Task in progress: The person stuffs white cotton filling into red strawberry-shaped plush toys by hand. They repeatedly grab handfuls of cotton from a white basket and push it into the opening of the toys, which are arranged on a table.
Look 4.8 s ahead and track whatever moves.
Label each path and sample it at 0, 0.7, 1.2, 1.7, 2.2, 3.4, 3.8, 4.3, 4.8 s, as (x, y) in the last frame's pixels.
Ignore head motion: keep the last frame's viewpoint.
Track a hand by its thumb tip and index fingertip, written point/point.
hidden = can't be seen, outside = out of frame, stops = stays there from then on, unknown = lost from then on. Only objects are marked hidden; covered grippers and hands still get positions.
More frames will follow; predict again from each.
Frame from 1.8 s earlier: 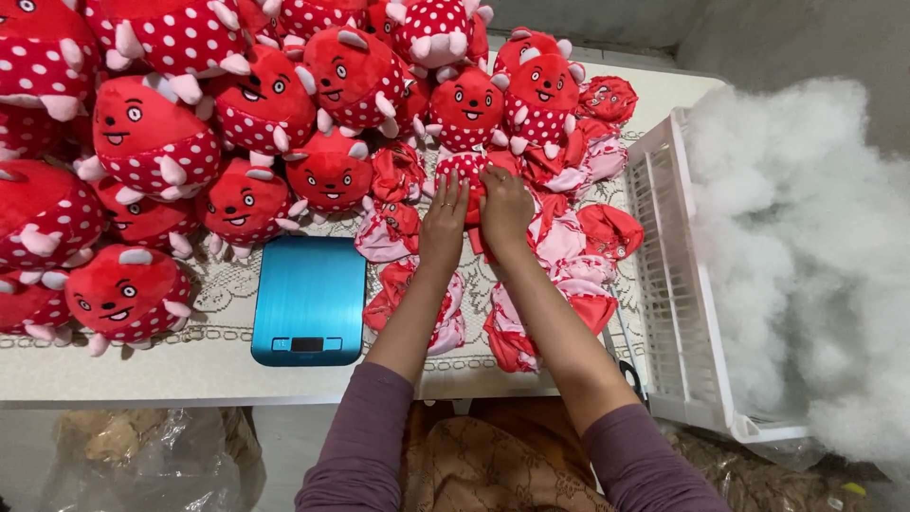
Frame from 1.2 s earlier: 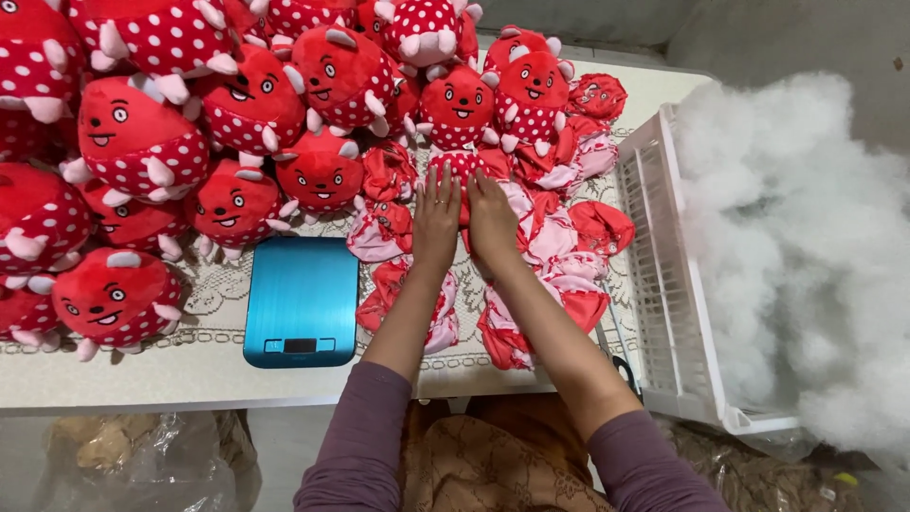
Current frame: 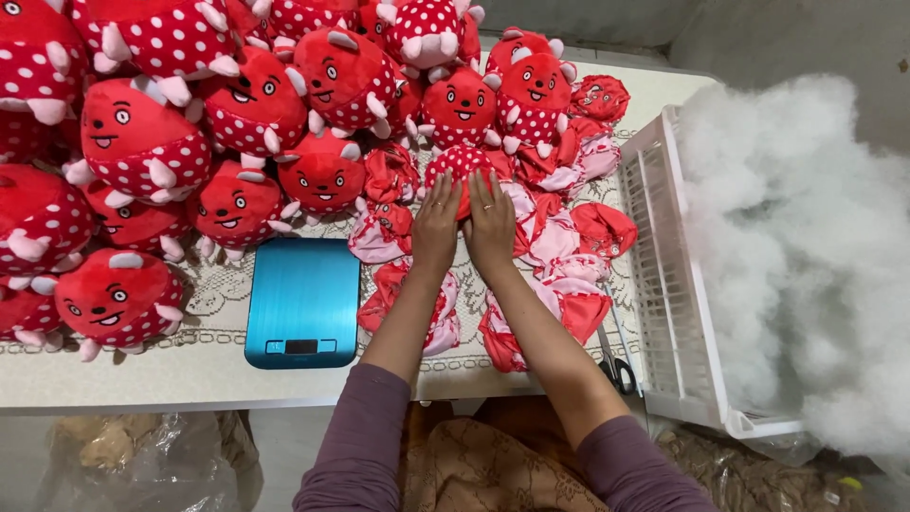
partly stuffed red polka-dot plush toy: (461, 179) (463, 182) (465, 185) (458, 185) (463, 192) stops
large clump of white cotton: hidden hidden hidden hidden hidden hidden (690, 158) (709, 169) (724, 176)
left hand: (456, 210)/(462, 181) (455, 211)/(465, 189) (449, 202)/(456, 175) (450, 205)/(457, 179) (458, 204)/(463, 177) (602, 204)/(620, 172) (683, 228)/(719, 190) (701, 226)/(726, 196) (730, 232)/(751, 222)
right hand: (469, 211)/(469, 175) (482, 211)/(472, 179) (478, 210)/(499, 169) (476, 209)/(470, 191) (473, 204)/(474, 204) (627, 196)/(641, 163) (696, 209)/(757, 186) (711, 228)/(714, 213) (697, 231)/(712, 227)

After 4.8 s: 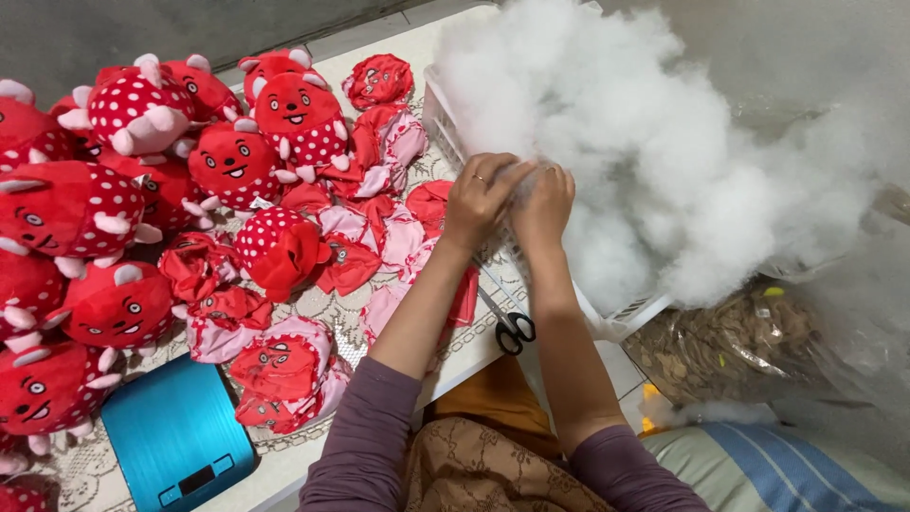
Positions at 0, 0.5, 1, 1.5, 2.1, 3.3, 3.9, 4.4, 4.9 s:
large clump of white cotton: (500, 125) (501, 125) (472, 140) (400, 174) (419, 187) (424, 182) (415, 189) (421, 182) (425, 177)
small tuft of white cotton: hidden hidden hidden hidden hidden (359, 220) (352, 221) (345, 222) (340, 223)
left hand: (518, 181)/(532, 163) (489, 186)/(478, 166) (441, 187)/(431, 174) (384, 217)/(359, 198) (371, 241)/(377, 229) (337, 230)/(340, 225) (338, 216)/(334, 196) (329, 229)/(330, 213) (333, 220)/(327, 221)
right hand: (515, 179)/(525, 171) (504, 188)/(496, 188) (480, 207)/(469, 168) (392, 245)/(404, 203) (345, 201)/(346, 182) (382, 233)/(368, 208) (351, 205)/(327, 178) (387, 189)/(386, 183) (396, 206)/(388, 185)

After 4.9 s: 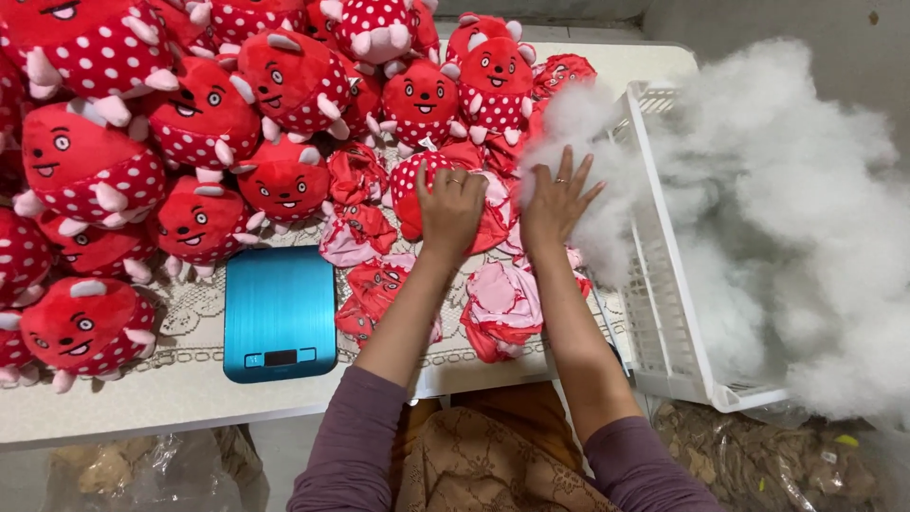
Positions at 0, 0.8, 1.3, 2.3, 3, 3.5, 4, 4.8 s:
partly stuffed red polka-dot plush toy: (418, 191) (430, 187) (423, 182) stops
large clump of white cotton: (584, 174) (566, 177) stops
small tuft of white cotton: (492, 188) (461, 178) (429, 193) hidden hidden hidden hidden hidden
left hand: (488, 182)/(481, 182) (437, 211)/(425, 162) (413, 195)/(410, 167) (424, 191)/(420, 157) (433, 190)/(428, 159) (429, 189)/(421, 160) (432, 193)/(428, 167) (446, 188)/(443, 156)
right hand: (533, 192)/(536, 170) (450, 188)/(445, 164) (431, 194)/(420, 188) (416, 154)/(408, 143) (432, 158)/(426, 152) (437, 179)/(427, 164) (430, 158)/(432, 160) (498, 194)/(515, 143)

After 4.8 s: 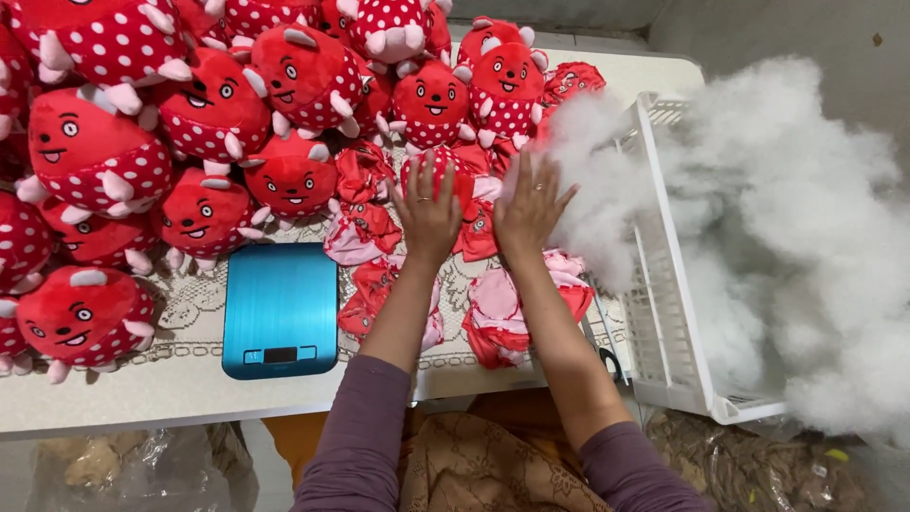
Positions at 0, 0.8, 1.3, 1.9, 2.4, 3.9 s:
left hand: (453, 191)/(452, 159) (489, 191)/(490, 190) (493, 182)/(500, 164) (487, 185)/(486, 189) (481, 190)/(475, 184) (426, 194)/(416, 163)
right hand: (504, 198)/(524, 148) (513, 189)/(507, 176) (507, 188)/(501, 182) (515, 179)/(517, 177) (532, 197)/(548, 154) (436, 187)/(424, 161)

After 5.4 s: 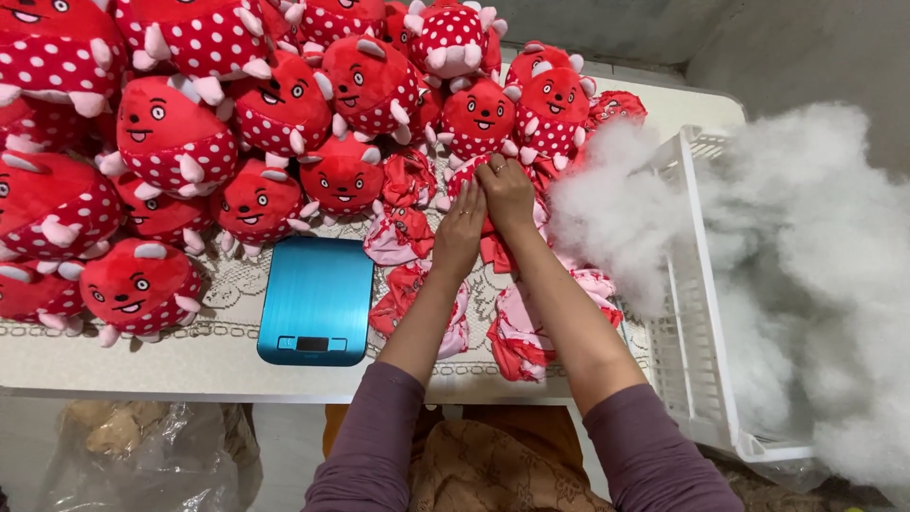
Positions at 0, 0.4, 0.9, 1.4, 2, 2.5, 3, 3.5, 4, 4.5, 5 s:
right hand: (483, 168)/(481, 173) (484, 210)/(475, 187) (472, 176)/(474, 178) (476, 206)/(470, 165) (474, 184)/(468, 161) (481, 187)/(477, 178) (485, 210)/(497, 175) (490, 212)/(481, 199) (494, 215)/(487, 191) (493, 214)/(485, 206) (485, 219)/(479, 201)

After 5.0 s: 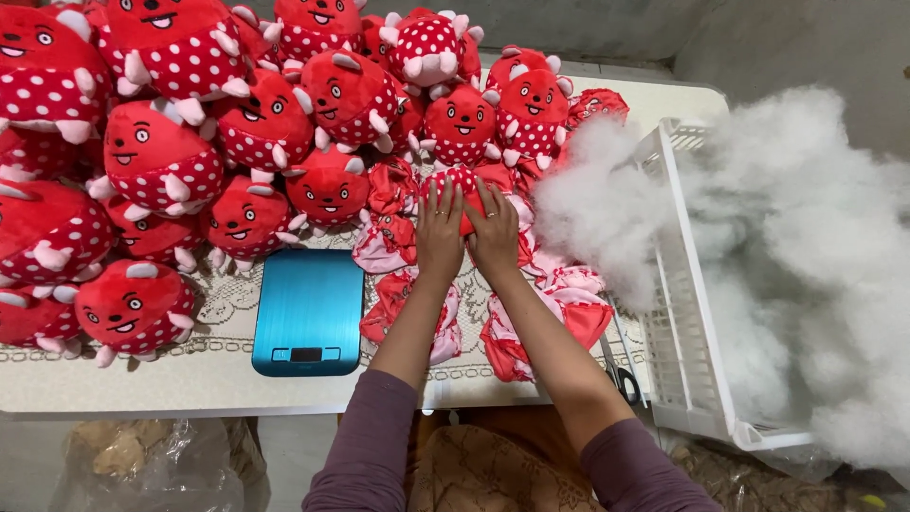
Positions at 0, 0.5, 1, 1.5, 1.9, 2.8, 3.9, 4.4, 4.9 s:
left hand: (457, 228)/(462, 186) (454, 218)/(463, 198) (456, 215)/(463, 185) (454, 217)/(462, 189) (453, 218)/(460, 197) (463, 215)/(471, 190) (460, 212)/(462, 189) stops
right hand: (470, 220)/(462, 202) (477, 221)/(464, 187) (477, 214)/(465, 195) (479, 215)/(466, 195) (480, 216)/(467, 190) (471, 198)/(472, 200) (464, 196)/(461, 173) (472, 199)/(465, 187) (470, 196)/(469, 194)

